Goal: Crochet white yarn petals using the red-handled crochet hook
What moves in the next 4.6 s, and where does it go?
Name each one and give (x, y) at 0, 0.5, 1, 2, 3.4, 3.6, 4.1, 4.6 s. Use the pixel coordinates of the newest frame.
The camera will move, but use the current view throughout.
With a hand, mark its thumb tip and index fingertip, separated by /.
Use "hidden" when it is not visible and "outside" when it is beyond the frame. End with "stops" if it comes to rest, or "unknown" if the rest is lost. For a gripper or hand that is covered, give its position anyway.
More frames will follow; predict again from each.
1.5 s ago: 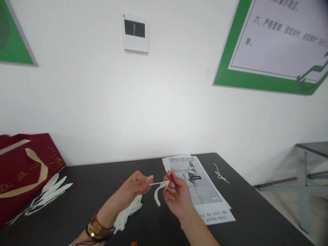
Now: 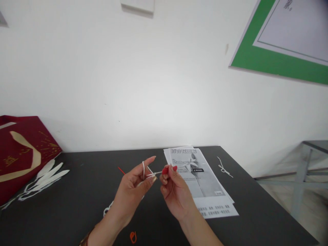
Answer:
red-handled crochet hook: (167, 170) (176, 168) (181, 169) (184, 187) (172, 180) (170, 187) (166, 198) (184, 188)
white crocheted petal with working yarn: (150, 178) (149, 180) (149, 179) (145, 181) (142, 178) (143, 179) (143, 180) (145, 181)
left hand: (157, 174)/(154, 157) (157, 176)/(155, 161) (157, 177)/(154, 161) (156, 176)/(156, 162) (150, 171)/(141, 153) (151, 173)/(141, 152) (151, 173)/(140, 151) (155, 177)/(148, 153)
right hand: (169, 165)/(165, 168) (176, 164)/(174, 168) (180, 166)/(178, 171) (173, 182)/(169, 183) (167, 178)/(165, 176) (161, 185)/(156, 182) (161, 193)/(154, 187) (176, 187)/(173, 186)

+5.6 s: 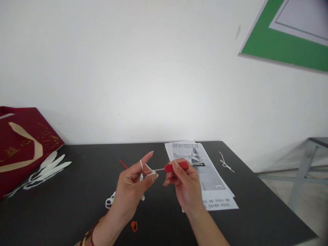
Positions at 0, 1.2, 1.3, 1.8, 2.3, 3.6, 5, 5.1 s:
red-handled crochet hook: (175, 166) (181, 171) (180, 171) (182, 174) (172, 170) (166, 174) (163, 170) (163, 170)
white crocheted petal with working yarn: (147, 177) (140, 179) (140, 180) (138, 186) (142, 184) (151, 188) (146, 175) (146, 175)
left hand: (158, 173)/(151, 153) (147, 180)/(154, 157) (147, 182)/(155, 158) (142, 194)/(157, 167) (153, 191)/(158, 168) (155, 181)/(145, 191) (158, 172)/(153, 150) (158, 172)/(153, 150)
right hand: (174, 162)/(171, 166) (179, 169)/(176, 170) (180, 169)/(176, 169) (183, 173)/(179, 174) (174, 164)/(172, 170) (165, 166)/(166, 174) (165, 164)/(162, 169) (165, 163)/(162, 169)

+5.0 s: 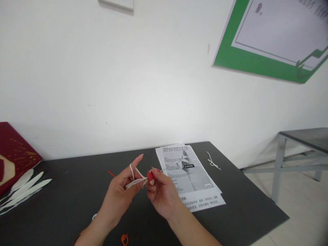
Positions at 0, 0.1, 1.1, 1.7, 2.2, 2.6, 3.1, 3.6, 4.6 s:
red-handled crochet hook: (151, 176) (151, 176) (153, 176) (156, 174) (156, 172) (158, 171) (157, 171) (158, 171) (156, 172)
right hand: (153, 169)/(151, 174) (153, 168)/(150, 175) (144, 177)/(145, 173) (147, 175)/(149, 171) (150, 174)/(151, 172) (148, 174)/(150, 170) (147, 174)/(150, 170) (148, 174)/(152, 171) (155, 167)/(152, 170)

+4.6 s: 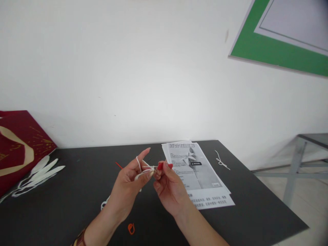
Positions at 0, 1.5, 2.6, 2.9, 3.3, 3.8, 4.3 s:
red-handled crochet hook: (164, 166) (175, 164) (184, 169) (183, 175) (180, 172) (176, 166) (175, 164)
white crocheted petal with working yarn: (143, 173) (144, 179) (144, 177) (143, 176) (142, 175) (143, 173) (149, 158)
left hand: (153, 168)/(148, 149) (155, 177)/(152, 154) (154, 173)/(150, 152) (154, 170)/(147, 151) (153, 169)/(146, 150) (151, 168)/(148, 149) (150, 167)/(151, 151)
right hand: (164, 161)/(160, 163) (172, 160)/(171, 168) (176, 167)/(173, 172) (170, 173)/(168, 175) (168, 173)/(166, 173) (168, 166)/(167, 167) (170, 162)/(169, 167)

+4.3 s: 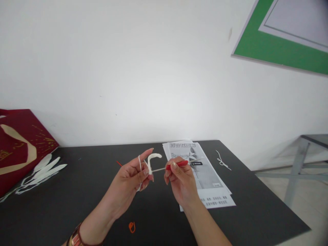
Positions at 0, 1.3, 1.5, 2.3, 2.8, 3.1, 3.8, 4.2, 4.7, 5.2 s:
red-handled crochet hook: (176, 165) (158, 197) (160, 192) (164, 187) (170, 172) (170, 171) (176, 178) (176, 185) (180, 177) (176, 174)
white crocheted petal with working yarn: (151, 158) (143, 159) (142, 151) (141, 172) (141, 165) (143, 167) (145, 171) (143, 175) (146, 172) (146, 171)
left hand: (151, 167)/(153, 150) (149, 160)/(149, 151) (145, 156)/(144, 144) (145, 158)/(143, 144) (146, 162)/(142, 142) (148, 163)/(141, 143) (152, 168)/(152, 148) (149, 170)/(149, 150) (154, 168)/(147, 148) (153, 169)/(135, 144)
right hand: (172, 162)/(170, 167) (155, 192)/(142, 191) (155, 187)/(145, 183) (156, 181)/(151, 178) (161, 171)/(159, 168) (160, 171)/(158, 168) (162, 175)/(160, 172) (161, 181)/(158, 177) (168, 176)/(164, 174) (165, 174)/(164, 169)

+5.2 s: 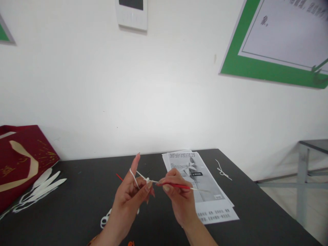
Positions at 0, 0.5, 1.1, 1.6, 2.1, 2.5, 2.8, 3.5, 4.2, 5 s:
red-handled crochet hook: (174, 185) (172, 186) (171, 200) (181, 187) (183, 183) (184, 184) (181, 178) (168, 177) (166, 180) (170, 177)
white crocheted petal with working yarn: (146, 183) (142, 193) (145, 179) (145, 184) (146, 192) (146, 197) (147, 193) (135, 197) (138, 191) (143, 184)
left hand: (152, 180)/(135, 156) (148, 178)/(139, 157) (148, 178)/(133, 153) (148, 181)/(143, 157) (149, 188)/(148, 161) (149, 195)/(153, 165) (151, 188)/(152, 164) (148, 188)/(157, 175) (143, 194)/(158, 180) (152, 180)/(145, 161)
right hand: (163, 186)/(162, 180) (162, 185)/(162, 182) (163, 195)/(158, 189) (174, 186)/(169, 185) (179, 179)/(175, 183) (181, 180)/(177, 186) (179, 173)/(176, 180) (169, 170)/(166, 177) (166, 172)/(164, 179) (168, 172)/(163, 175)

